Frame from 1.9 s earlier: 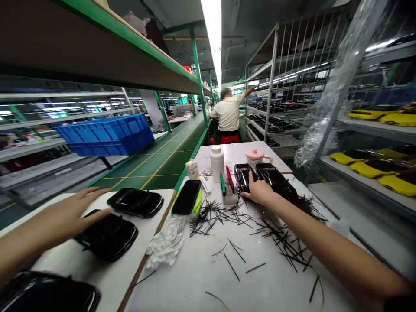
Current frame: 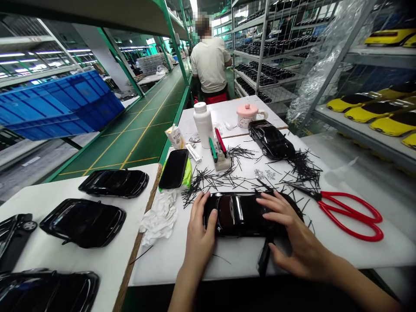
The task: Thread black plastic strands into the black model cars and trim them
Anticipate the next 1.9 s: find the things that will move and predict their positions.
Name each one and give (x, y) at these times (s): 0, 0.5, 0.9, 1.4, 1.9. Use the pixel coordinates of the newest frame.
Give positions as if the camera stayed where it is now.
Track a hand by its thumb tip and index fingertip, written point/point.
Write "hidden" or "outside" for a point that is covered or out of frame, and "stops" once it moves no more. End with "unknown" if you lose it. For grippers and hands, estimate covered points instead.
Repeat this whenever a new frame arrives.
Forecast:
black model car: (250, 214) (249, 219) (250, 221) (230, 224) (242, 218)
left hand: (212, 208)/(209, 193) (209, 218)/(205, 199) (209, 222)/(207, 203) (190, 230)/(188, 212) (200, 222)/(198, 203)
right hand: (272, 236)/(261, 219) (250, 187)/(251, 188) (253, 184)/(249, 183) (270, 193)/(277, 193) (289, 214)/(290, 214)

